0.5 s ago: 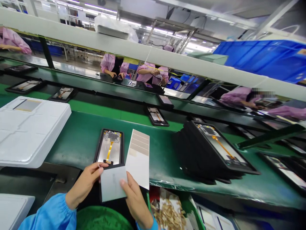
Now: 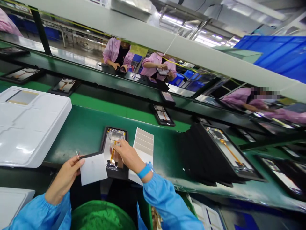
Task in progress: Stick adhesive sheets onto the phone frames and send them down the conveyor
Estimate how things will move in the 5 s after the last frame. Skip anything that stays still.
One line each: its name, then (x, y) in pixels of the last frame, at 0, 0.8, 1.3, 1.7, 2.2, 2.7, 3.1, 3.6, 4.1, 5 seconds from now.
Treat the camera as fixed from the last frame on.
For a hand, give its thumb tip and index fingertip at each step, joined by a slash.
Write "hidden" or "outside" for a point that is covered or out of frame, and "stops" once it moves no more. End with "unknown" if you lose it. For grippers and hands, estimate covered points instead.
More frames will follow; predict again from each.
black tablet frame with orange ribbon cable: (115, 150) (115, 150) (115, 150) (115, 150) (115, 150) (115, 150) (113, 154) (121, 130) (132, 103) (142, 108)
flat silver-white battery: (93, 169) (118, 153) (120, 154) (119, 154) (118, 154) (117, 155) (116, 156) (124, 130) (134, 103) (142, 108)
white sheet of adhesive strips: (143, 152) (143, 152) (143, 152) (143, 152) (143, 152) (143, 152) (143, 152) (141, 151) (145, 158) (158, 163)
left hand: (86, 159)/(87, 158) (113, 144)/(109, 143) (114, 144)/(109, 143) (113, 145)/(109, 143) (112, 144)/(109, 143) (110, 144)/(107, 144) (107, 145)/(101, 137) (116, 127)/(108, 119) (129, 109)/(127, 103) (153, 156)/(153, 145)
right hand: (116, 152)/(113, 149) (130, 142)/(128, 139) (129, 149)/(126, 147) (124, 154)/(119, 152) (123, 156)/(118, 153) (119, 159)/(118, 154) (121, 158)/(123, 151) (137, 161)/(140, 150) (139, 174)/(142, 161) (175, 160)/(163, 150)

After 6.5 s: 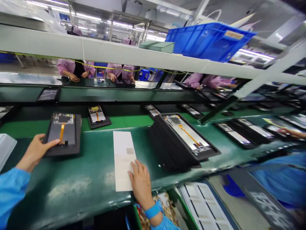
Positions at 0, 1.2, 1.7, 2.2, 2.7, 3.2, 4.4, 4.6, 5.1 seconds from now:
flat silver-white battery: outside outside outside outside outside outside outside (28, 213) outside
small grey tape piece: (130, 151) (128, 152) (103, 154) (78, 162) (73, 163) hidden hidden hidden hidden
tan backing paper strips: hidden hidden hidden hidden hidden hidden outside (45, 198) (88, 223)
right hand: (132, 170)/(131, 163) (134, 153)/(131, 152) (105, 151)/(106, 152) (81, 158)/(81, 160) (81, 158)/(80, 160) (81, 155)/(82, 155) (60, 217)/(57, 213) outside/(43, 227) (100, 216)/(97, 221)

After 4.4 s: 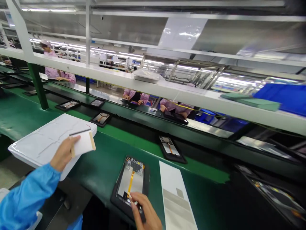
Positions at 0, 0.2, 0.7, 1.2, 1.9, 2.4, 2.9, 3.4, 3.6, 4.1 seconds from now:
flat silver-white battery: (82, 142) (107, 185) outside (139, 224) outside outside (129, 225) (108, 197) (115, 187) (134, 184)
tan backing paper strips: (92, 141) (118, 182) outside (129, 228) outside hidden hidden hidden hidden hidden
left hand: (82, 137)/(82, 136) (107, 175)/(106, 172) (141, 223)/(142, 211) (136, 203)/(138, 196) (144, 217)/outside outside/(163, 229) (121, 205)/(122, 201) (104, 186)/(103, 182) (113, 178)/(111, 175) (132, 176)/(127, 172)
right hand: (134, 204)/(131, 199) (129, 212)/(125, 201) outside outside outside outside (138, 221)/(132, 206) (131, 182)/(130, 175) (136, 174)/(133, 172) (150, 178)/(147, 175)

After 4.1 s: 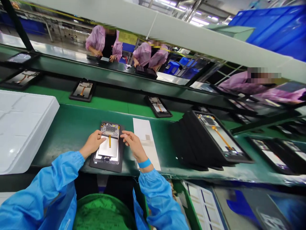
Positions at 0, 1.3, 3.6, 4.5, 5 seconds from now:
black tablet frame with orange ribbon cable: (83, 90) (83, 90) hidden (104, 145) (104, 145)
flat silver-white battery: (109, 146) (109, 147) (133, 101) stops
small grey tape piece: hidden hidden (155, 136) (148, 138) (153, 138)
right hand: (125, 135)/(122, 133) (115, 150)/(112, 145) (133, 149)/(130, 143) (151, 139)/(150, 137) (156, 139)/(155, 140)

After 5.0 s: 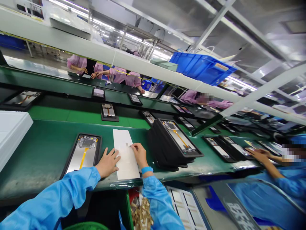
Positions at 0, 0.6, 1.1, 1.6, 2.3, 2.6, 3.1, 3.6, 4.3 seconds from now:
white plastic tray: (11, 128) (11, 128) (11, 128) (11, 128) outside outside outside outside outside
small grey tape piece: (129, 145) (84, 146) (78, 145) hidden hidden hidden hidden hidden hidden
left hand: (118, 169)/(121, 158) (74, 159)/(81, 155) (72, 155)/(81, 150) (81, 154)/(84, 147) (16, 156)/(10, 152) outside unknown
right hand: (132, 146)/(132, 147) (89, 144)/(90, 145) (86, 144)/(86, 146) (87, 143)/(86, 143) (86, 145)/(86, 143) (86, 163)/(85, 161) (86, 187)/(85, 183) (60, 214)/(62, 206) (50, 227)/(52, 221)

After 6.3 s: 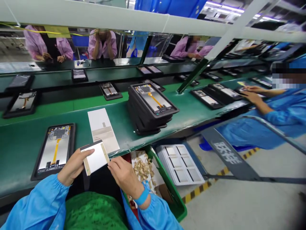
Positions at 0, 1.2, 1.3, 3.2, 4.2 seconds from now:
flat silver-white battery: (95, 157) (49, 175) (49, 174) (83, 180) (38, 178)
tan backing paper strips: (105, 153) (64, 167) (65, 166) hidden hidden
left hand: (95, 149)/(97, 146) (53, 165)/(61, 158) (53, 164)/(61, 157) (77, 161)/(92, 162) (34, 172)/(36, 167)
right hand: (111, 167)/(108, 167) (71, 180)/(68, 179) (70, 179)/(69, 179) unknown

